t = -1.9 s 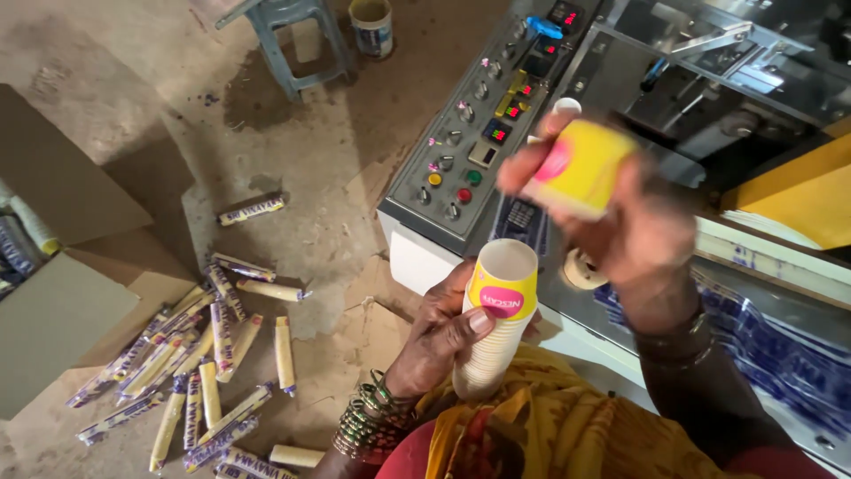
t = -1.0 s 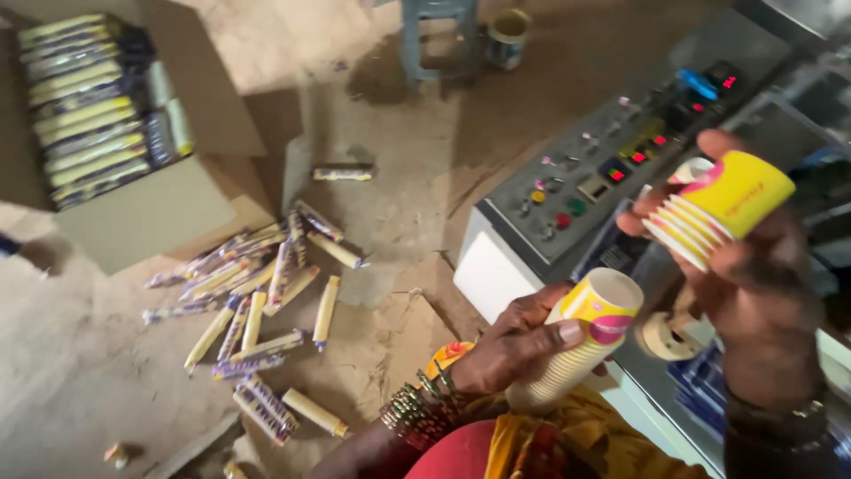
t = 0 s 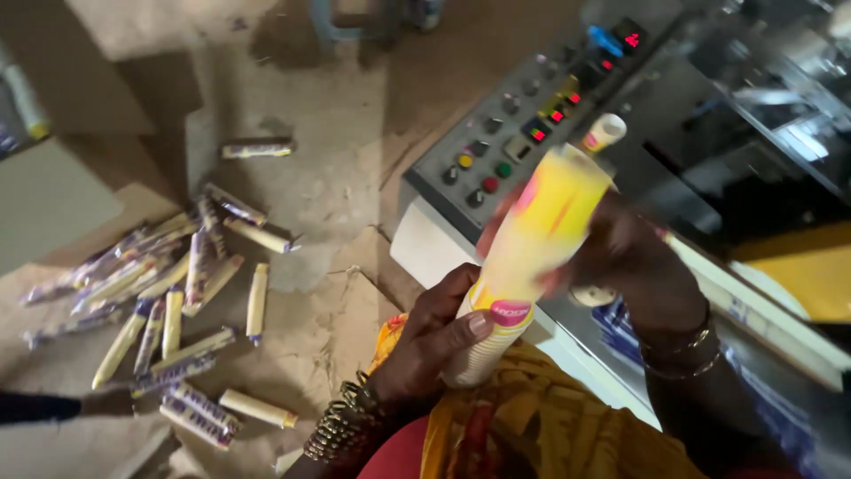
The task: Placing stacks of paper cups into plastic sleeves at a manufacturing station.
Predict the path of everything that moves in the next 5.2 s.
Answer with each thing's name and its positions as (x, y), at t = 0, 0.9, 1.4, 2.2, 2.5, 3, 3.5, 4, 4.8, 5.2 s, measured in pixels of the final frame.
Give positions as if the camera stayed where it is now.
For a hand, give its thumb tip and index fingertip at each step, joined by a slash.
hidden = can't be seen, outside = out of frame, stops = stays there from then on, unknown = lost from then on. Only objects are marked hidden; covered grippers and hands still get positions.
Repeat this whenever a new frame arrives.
long stack of yellow paper cups: (524, 266) (558, 380) (730, 447) (736, 428) outside (784, 417) (811, 478) outside outside outside
left hand: (486, 322)/(502, 252) (585, 385)/(628, 366) (698, 419)/(723, 396) (745, 444)/(761, 431) (751, 452)/(774, 444) (781, 454)/(802, 441) (777, 450)/(805, 442) (784, 448)/(807, 440) (790, 445)/(810, 445) (791, 441)/(797, 440)
right hand: (540, 292)/(511, 209) (650, 433)/(652, 364) outside/(850, 439) (802, 465)/outside outside outside outside outside outside outside

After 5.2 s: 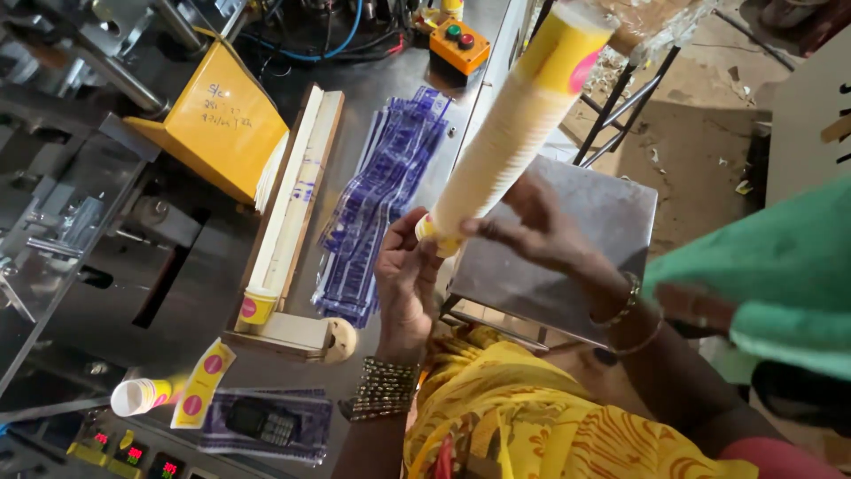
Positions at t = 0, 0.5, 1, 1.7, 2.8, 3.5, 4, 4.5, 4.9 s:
long stack of yellow paper cups: (512, 133) (511, 136) (484, 172) (328, 213) (278, 261) (266, 268) stops
left hand: (428, 241)/(420, 210) (418, 244)/(414, 218) (415, 256)/(423, 229) (389, 381)/(401, 364) (383, 344)/(391, 333) (383, 367)/(386, 360) (391, 376)/(389, 366) (371, 376)/(376, 367) (369, 328)/(378, 323)
right hand: (471, 232)/(471, 167) (462, 239)/(458, 176) (448, 260)/(436, 223) (361, 197)/(331, 187) (299, 209)/(285, 201) outside outside outside (363, 207)/(355, 206)

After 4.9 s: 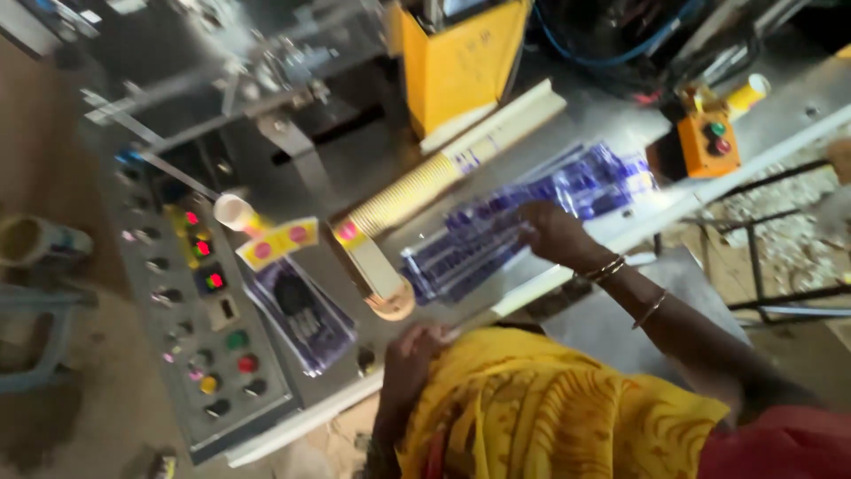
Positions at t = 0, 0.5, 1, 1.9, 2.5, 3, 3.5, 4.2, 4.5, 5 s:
clear plastic sleeve with blue print: (512, 220) (528, 215) (506, 215) (515, 198) (533, 201) (519, 200) (442, 204) (569, 251) (543, 222) (519, 227)
left hand: (434, 330)/(442, 330) (481, 243)/(474, 235) (491, 236)/(490, 234) (497, 235)/(452, 211) (485, 204)/(488, 211) (433, 229)/(437, 222) (319, 258)/(324, 253) (526, 250)/(525, 246) (518, 255)/(508, 277) (535, 248)/(511, 273)
right hand: (519, 234)/(513, 226) (555, 203)/(553, 189) (507, 217)/(505, 192) (558, 149)/(562, 145) (582, 187)/(573, 178) (605, 143)/(598, 130) (569, 181)/(558, 175) (561, 240)/(527, 225) (543, 207)/(525, 185) (530, 225)/(525, 203)

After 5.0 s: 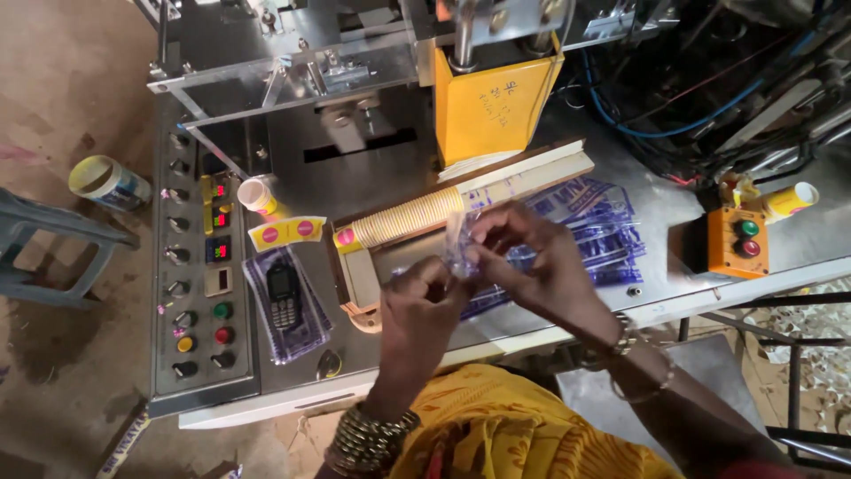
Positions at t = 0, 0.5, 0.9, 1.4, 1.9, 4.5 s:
clear plastic sleeve with blue print: (463, 253) (484, 263) (488, 270) (485, 269) (448, 320) (423, 327)
left hand: (478, 279)/(450, 296) (477, 287)/(481, 261) (474, 295)/(484, 285) (440, 293)/(451, 283) (434, 306)/(424, 281) (389, 342)/(391, 330)
right hand: (476, 255)/(477, 233) (495, 251)/(497, 240) (500, 285)/(507, 263) (523, 294)/(519, 272) (461, 324)/(470, 317) (661, 66)/(727, 9)

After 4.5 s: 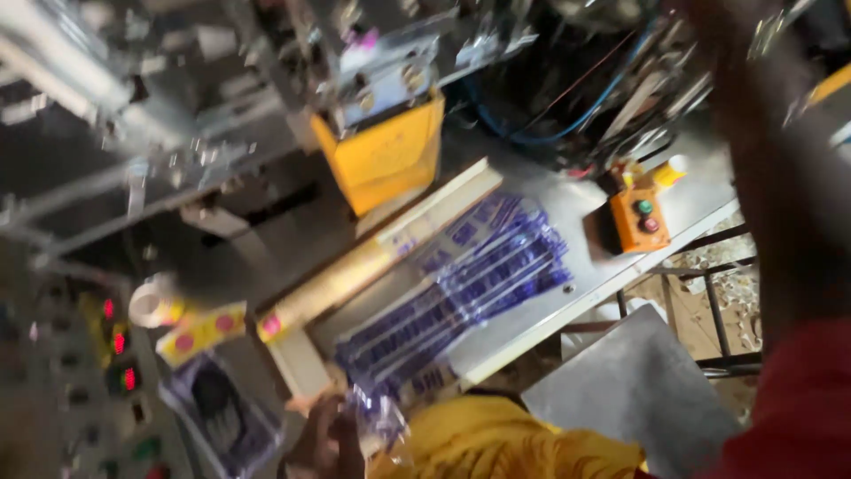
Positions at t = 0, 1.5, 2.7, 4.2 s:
clear plastic sleeve with blue print: (379, 410) (378, 422) (382, 420) (379, 433)
short stack of yellow paper cups: hidden (403, 229) (432, 210) (454, 184)
right hand: (533, 84)/(576, 21) (404, 245)/(392, 222) (431, 223)/(413, 200) (399, 250)/(377, 231)

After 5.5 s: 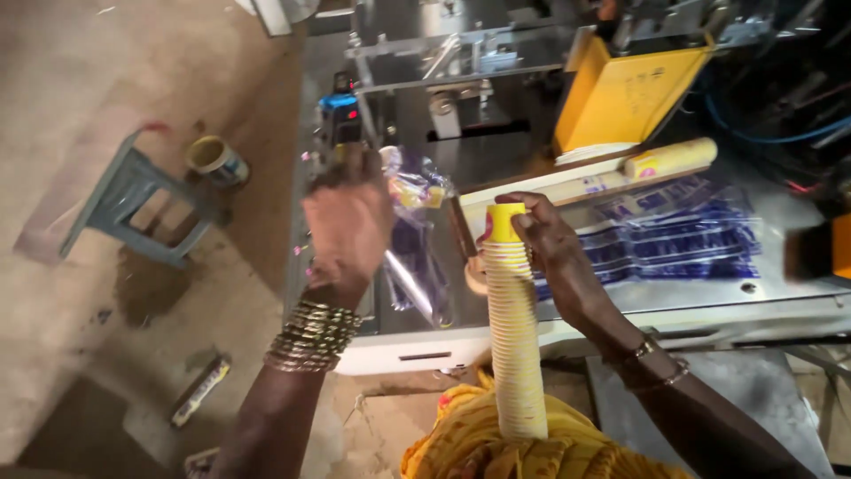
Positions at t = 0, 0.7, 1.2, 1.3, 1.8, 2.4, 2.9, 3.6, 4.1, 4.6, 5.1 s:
long stack of yellow paper cups: (513, 319) (451, 367) (449, 433) (438, 416) (312, 418) (339, 409) (356, 342) (337, 338) (314, 305) (336, 406) (382, 395)
clear plastic sleeve with blue print: (415, 226) (402, 264) (449, 415) (445, 402) (324, 387) (336, 370) (359, 306) (317, 334) (327, 328) (320, 389) (398, 368)
left hand: (391, 185)/(383, 158) (393, 339)/(417, 291) (437, 446)/(445, 410) (423, 432)/(429, 389) outside/(320, 361) (376, 381)/(363, 336) (314, 298)/(309, 267) (291, 335)/(287, 317) (346, 344)/(330, 328) (328, 374)/(322, 368) (419, 440)/(386, 366)
right hand: (516, 216)/(494, 207) (451, 291)/(454, 292) (488, 433)/(461, 407) (475, 446)/(442, 409) (355, 424)/(346, 402) (360, 387)/(345, 376) (386, 231)/(387, 239) (334, 318)/(337, 311) (346, 358)/(332, 336) (359, 370)/(346, 363) (425, 296)/(426, 292)

